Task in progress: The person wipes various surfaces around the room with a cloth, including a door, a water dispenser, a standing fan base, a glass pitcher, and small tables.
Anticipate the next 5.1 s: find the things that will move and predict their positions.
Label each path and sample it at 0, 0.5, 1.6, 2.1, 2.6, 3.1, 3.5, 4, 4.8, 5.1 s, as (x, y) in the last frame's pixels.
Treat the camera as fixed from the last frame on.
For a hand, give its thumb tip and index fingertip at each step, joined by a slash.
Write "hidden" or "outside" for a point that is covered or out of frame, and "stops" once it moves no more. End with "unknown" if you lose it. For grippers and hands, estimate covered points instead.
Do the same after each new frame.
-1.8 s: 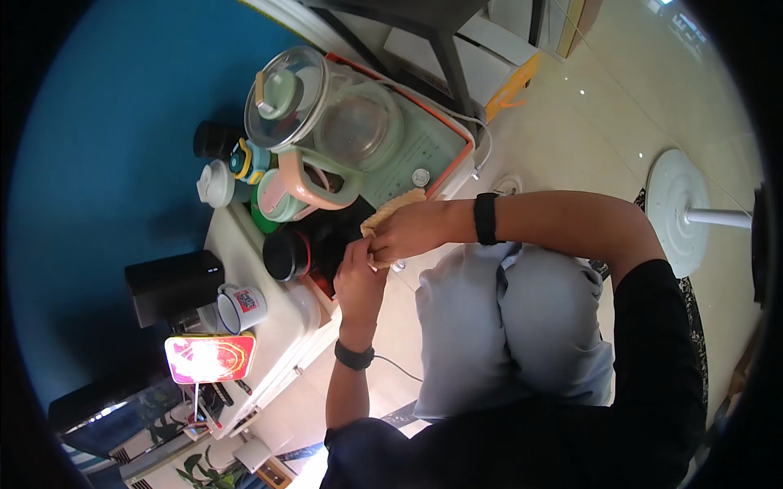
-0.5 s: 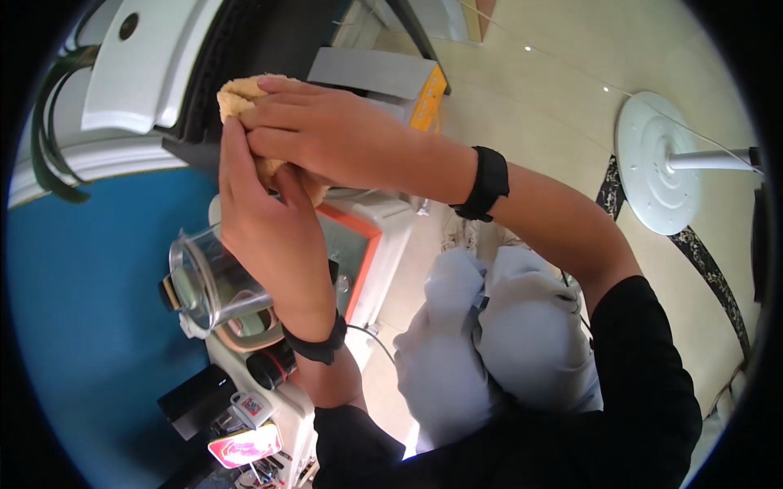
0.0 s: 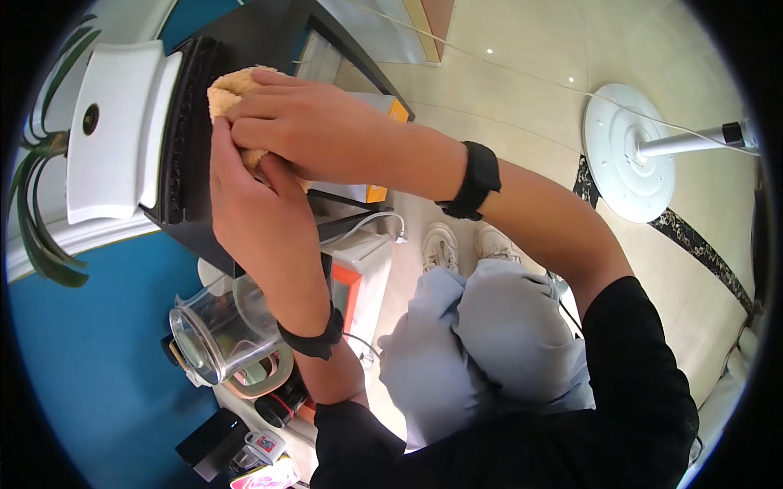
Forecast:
yellow-orange cleaning cloth: (245, 116) (235, 182) (244, 264) (245, 247) (291, 226) (408, 204) (500, 184) (595, 168) (628, 164) (613, 163)
left hand: (261, 147)/(226, 118) (243, 220)/(210, 193) (278, 303)/(225, 286) (274, 296)/(236, 279) (312, 263)/(288, 243) (414, 241)/(410, 209) (503, 219)/(513, 184) (584, 183)/(590, 146) (626, 167)/(624, 154) (621, 179)/(626, 164)
right hand: (264, 162)/(240, 149) (261, 232)/(233, 221) (281, 292)/(248, 288) (282, 280)/(261, 285) (317, 254)/(300, 251) (427, 227)/(408, 220) (510, 209)/(495, 194) (599, 186)/(593, 162) (639, 182)/(647, 152) (616, 193)/(625, 170)

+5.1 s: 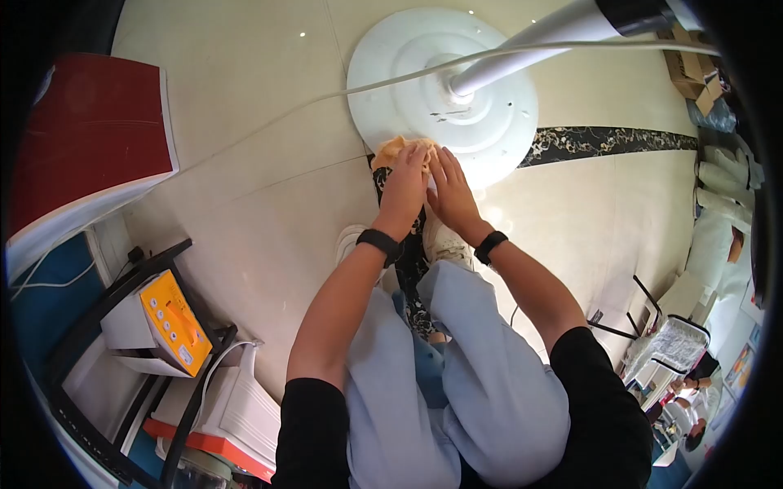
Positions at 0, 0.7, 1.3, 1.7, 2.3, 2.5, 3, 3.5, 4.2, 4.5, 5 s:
yellow-orange cleaning cloth: (404, 155) (441, 148) (367, 121) (415, 163) (444, 126) (457, 153) (410, 178) (455, 144) (478, 156) (439, 110) (424, 172)
left hand: (425, 172)/(423, 146) (455, 175)/(464, 146) (386, 128)/(385, 106) (427, 173)/(431, 158) (467, 130)/(466, 122) (477, 161)/(478, 151) (416, 191)/(420, 174) (477, 148)/(482, 137) (499, 168)/(500, 154) (460, 115)/(459, 108) (440, 177)/(441, 170)
right hand: (431, 188)/(428, 153) (459, 182)/(466, 155) (395, 134)/(388, 105) (441, 186)/(436, 155) (472, 141)/(474, 116) (482, 174)/(485, 148) (434, 194)/(426, 168) (490, 157)/(487, 139) (508, 169)/(508, 158) (474, 116)/(470, 105) (460, 174)/(449, 156)

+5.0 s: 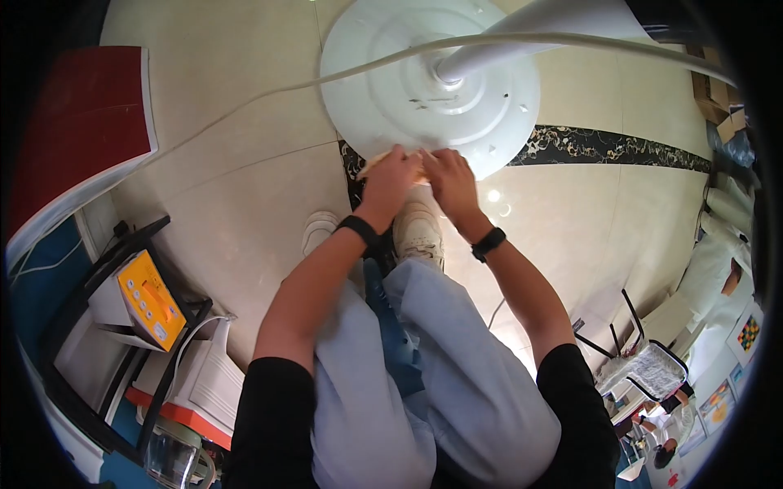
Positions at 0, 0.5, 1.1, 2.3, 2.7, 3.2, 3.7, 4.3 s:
yellow-orange cleaning cloth: (394, 166) (444, 164) (361, 136) (367, 114) (372, 135) (359, 151) (392, 231) outside
left hand: (411, 173)/(414, 165) (459, 173)/(463, 163) (366, 146)/(366, 132) (385, 118)/(387, 110) (395, 142)/(395, 130) (366, 153)/(365, 142) (391, 236)/(391, 221) outside
right hand: (434, 172)/(423, 151) (476, 179)/(472, 160) (388, 136)/(375, 115) (405, 121)/(394, 97) (414, 145)/(402, 117) (386, 149)/(369, 129) (416, 248)/(406, 216) outside

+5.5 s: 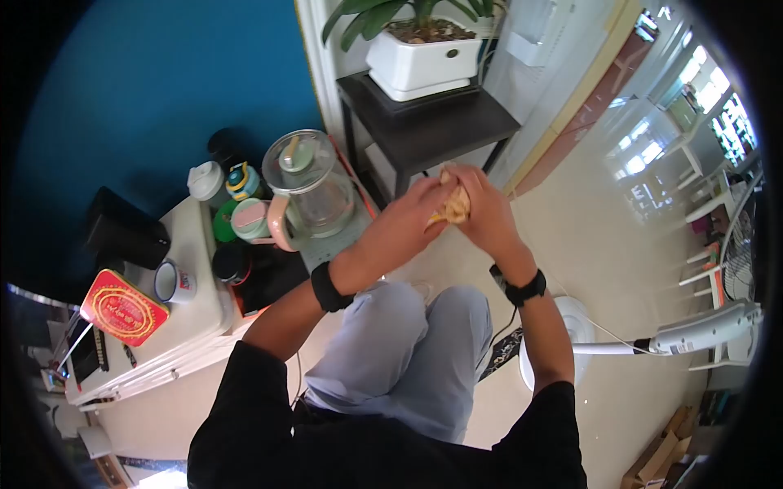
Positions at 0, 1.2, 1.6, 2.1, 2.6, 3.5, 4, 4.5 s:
yellow-orange cleaning cloth: (453, 204) (440, 140) (408, 125) (450, 127) (422, 121) (468, 131) (479, 119) (428, 149)
left hand: (444, 227)/(458, 179) (446, 163)/(446, 160) (418, 145)/(417, 139) (461, 147)/(460, 148) (432, 147)/(431, 145) (480, 154)/(477, 149) (488, 140)/(486, 138) (432, 177)/(434, 168)
right hand: (452, 208)/(450, 169) (450, 161)/(446, 144) (419, 146)/(413, 123) (457, 152)/(455, 132) (431, 147)/(426, 119) (478, 158)/(472, 130) (484, 145)/(483, 116) (439, 172)/(435, 145)

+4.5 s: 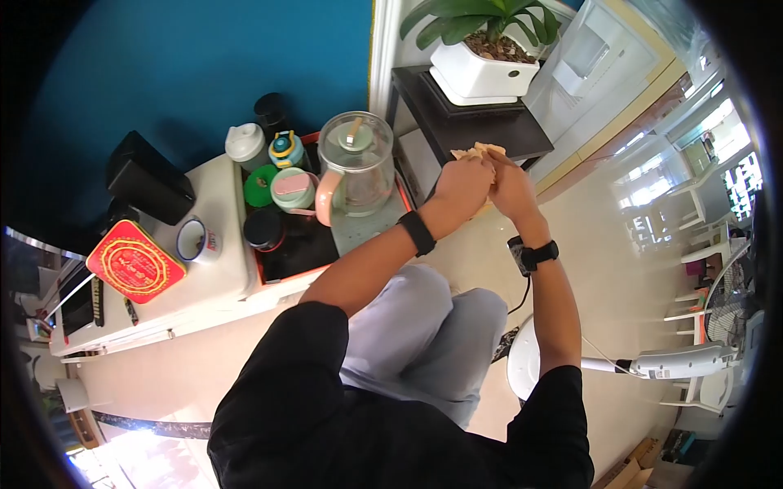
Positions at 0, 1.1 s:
yellow-orange cleaning cloth: (478, 155) (362, 147)
left hand: (478, 182)/(481, 174) (341, 160)/(321, 132)
right hand: (484, 177)/(485, 153) (369, 166)/(356, 130)

